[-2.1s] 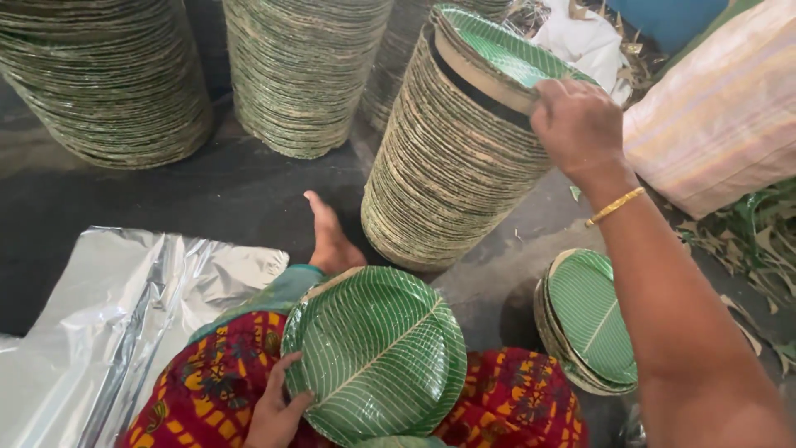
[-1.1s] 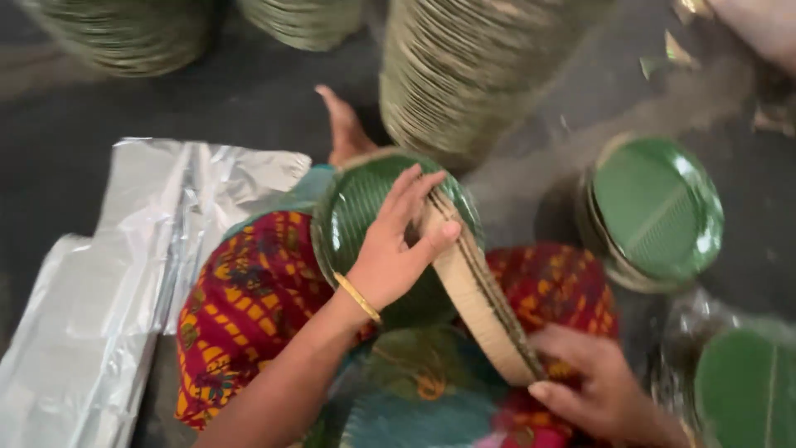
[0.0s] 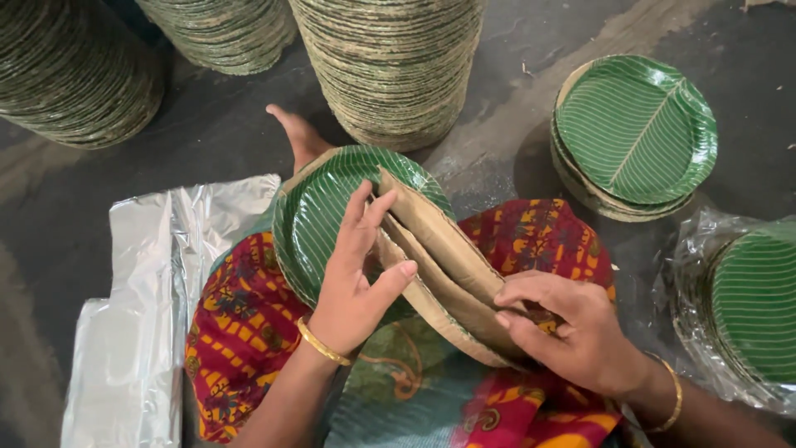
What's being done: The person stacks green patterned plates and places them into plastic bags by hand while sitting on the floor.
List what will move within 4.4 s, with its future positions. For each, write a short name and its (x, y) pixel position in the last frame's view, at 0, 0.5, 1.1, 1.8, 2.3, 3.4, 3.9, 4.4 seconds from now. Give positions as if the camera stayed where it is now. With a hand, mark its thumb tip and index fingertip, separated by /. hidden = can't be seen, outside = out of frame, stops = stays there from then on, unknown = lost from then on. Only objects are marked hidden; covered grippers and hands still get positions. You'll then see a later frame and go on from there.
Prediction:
stack of green leaf-pattern plates: (342, 212) (342, 212) (364, 245) (386, 239) (392, 244) (370, 243) (379, 228) (387, 232)
small bunch of green plates: (442, 274) (455, 273) (768, 46) (576, 144) stops
green leaf-pattern plate: hidden outside outside outside outside (322, 211) (373, 227) (382, 234)
left hand: (411, 270)/(389, 196) (400, 276)/(384, 203) (319, 267)/(301, 239) (339, 274)/(298, 250) (340, 282)/(318, 258) (312, 264)/(304, 242) (296, 260)/(309, 245) (334, 269)/(319, 250)
right hand: (508, 322)/(505, 296) (513, 308)/(506, 290) outside/(794, 61) (438, 13)/(433, 2) outside (377, 264)/(368, 254) unknown

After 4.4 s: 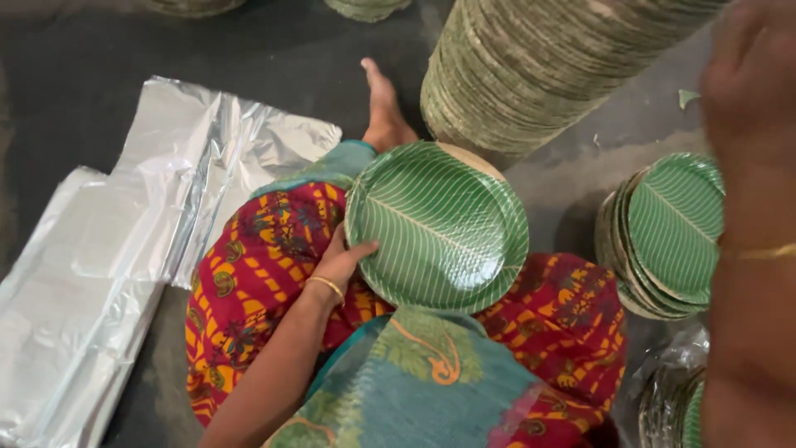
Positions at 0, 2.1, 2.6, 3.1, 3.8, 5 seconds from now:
stack of green leaf-pattern plates: (437, 227) hidden hidden (586, 267) (618, 294) (654, 317)
clear plastic bag: hidden (70, 304) (43, 291) (299, 117) (346, 206) (394, 184)
left hand: (375, 242)/(360, 216) (116, 237)/(114, 240) (109, 191)/(102, 194) (356, 167)/(350, 166) (401, 275)/(416, 245) (367, 83)/(366, 83)

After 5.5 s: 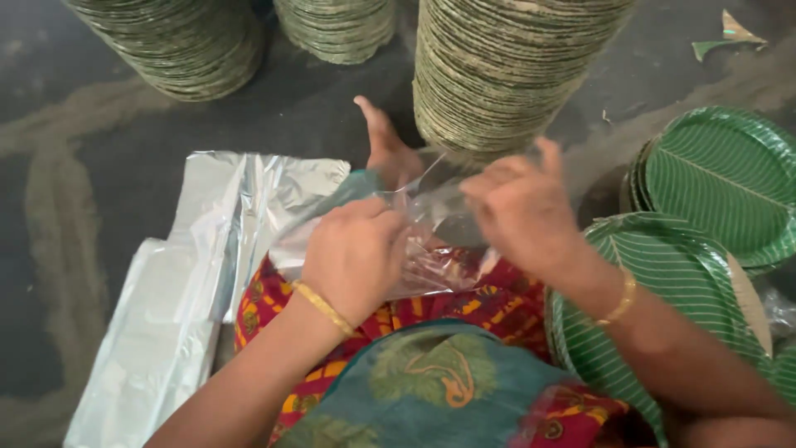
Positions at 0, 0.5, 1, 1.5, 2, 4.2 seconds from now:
stack of green leaf-pattern plates: (659, 317) (659, 317) (659, 317) (659, 317) (659, 317) outside
clear plastic bag: (417, 243) (412, 246) (364, 230) (408, 224) (547, 219) (789, 395)
left hand: (403, 235)/(400, 232) (404, 238)/(405, 237) (283, 122)/(288, 136) (333, 224)/(350, 201) (506, 291)/(529, 281) (320, 256)/(326, 247)
right hand: (469, 204)/(469, 196) (472, 190)/(477, 185) (437, 312)/(428, 299) (469, 162)/(485, 156) (631, 200)/(637, 183) (793, 392)/outside

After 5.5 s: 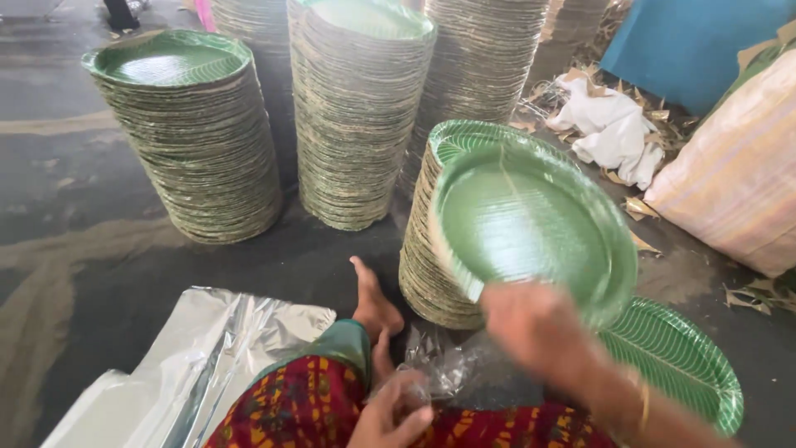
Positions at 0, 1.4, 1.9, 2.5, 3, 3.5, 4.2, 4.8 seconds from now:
small bunch of green plates: (665, 367) (665, 367) (665, 367) (665, 367) (665, 367) (651, 344) (632, 325) (626, 359)
stack of green leaf-pattern plates: (535, 230) (462, 379) (462, 319) (393, 373) (401, 385) (396, 395) (393, 389) (400, 412)
green leaf-pattern plate: hidden (458, 371) (160, 309) (256, 330) (249, 319) (404, 391) (401, 381) hidden
left hand: (416, 383)/(403, 348) (480, 398)/(455, 337) (113, 397)/(80, 371) (208, 382)/(190, 365) (225, 382)/(207, 360) (346, 408)/(335, 378) (350, 416)/(334, 355) (339, 439)/(322, 398)
right hand: (499, 310)/(502, 313) (464, 402)/(457, 378) (474, 403)/(469, 402) outside (478, 443)/(475, 424) (609, 381)/(610, 381) (629, 355)/(627, 349) (474, 228)/(475, 219)

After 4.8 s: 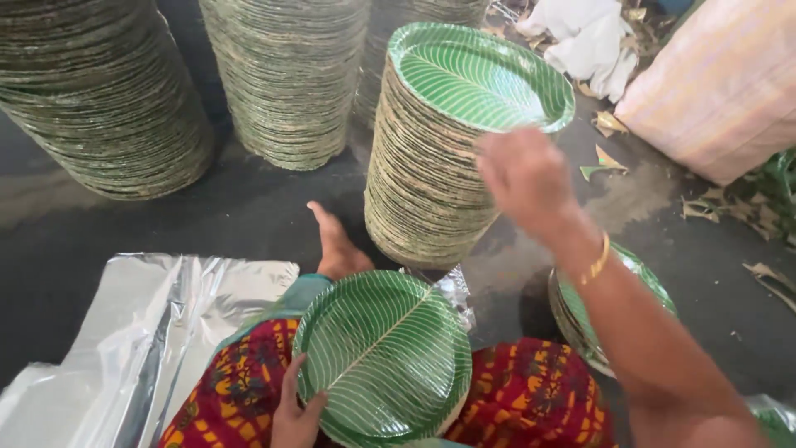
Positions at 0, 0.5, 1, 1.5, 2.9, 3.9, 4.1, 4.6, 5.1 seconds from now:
clear plastic bag: (450, 292) (450, 292) (450, 292) (450, 292) (450, 292) (450, 292) (450, 292) (450, 292) (452, 270)
stack of green leaf-pattern plates: (382, 357) (391, 366) (384, 353) (383, 333) (505, 368) (530, 382) (550, 384) (586, 384) (600, 388)
small bunch of green plates: (480, 77) (490, 79) (492, 212) (383, 334) (513, 337) (673, 360) (585, 390) (594, 373) (604, 375)
left hand: (323, 396)/(301, 357) (329, 401)/(307, 363) (325, 403)/(299, 362) (329, 381)/(306, 350) (400, 351)/(412, 336) (321, 342)/(334, 318) (474, 366)/(446, 330) (410, 277)/(400, 259) (374, 274)/(374, 270)
right hand: (476, 173)/(478, 162) (487, 126)/(489, 116) (478, 311)/(472, 299) (403, 440)/(393, 416) (701, 349)/(687, 337) (736, 370)/(752, 368) (682, 370)/(692, 360) (533, 417)/(529, 368) (544, 418)/(543, 369)

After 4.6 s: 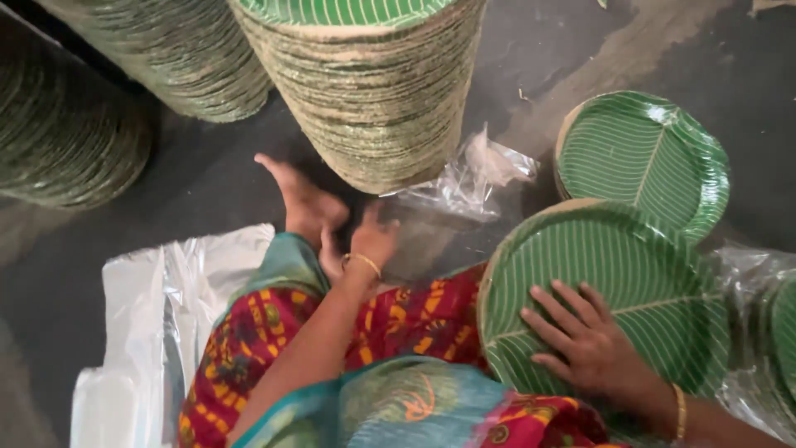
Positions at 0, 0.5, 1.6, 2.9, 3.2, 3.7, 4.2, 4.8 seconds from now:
clear plastic bag: (473, 177) (431, 199) (265, 322) (383, 347) (396, 311) (354, 349) (308, 363) (227, 390)
stack of green leaf-pattern plates: (603, 305) (618, 311) (583, 316) outside stops
small bunch of green plates: (603, 302) (615, 305) (584, 311) hidden hidden hidden hidden hidden
left hand: (398, 220)/(385, 203) (345, 238)/(346, 232) (321, 332)/(307, 312) (357, 316)/(340, 277) (368, 290)/(371, 277) (354, 334)/(350, 327) (351, 329)/(340, 322) (273, 304)/(247, 276)
right hand: (536, 359)/(524, 311) (548, 358)/(540, 310) (526, 351)/(516, 307) (392, 337)/(400, 328) (450, 301)/(452, 289) (399, 317)/(392, 303) (345, 357)/(339, 335) (312, 333)/(295, 300)

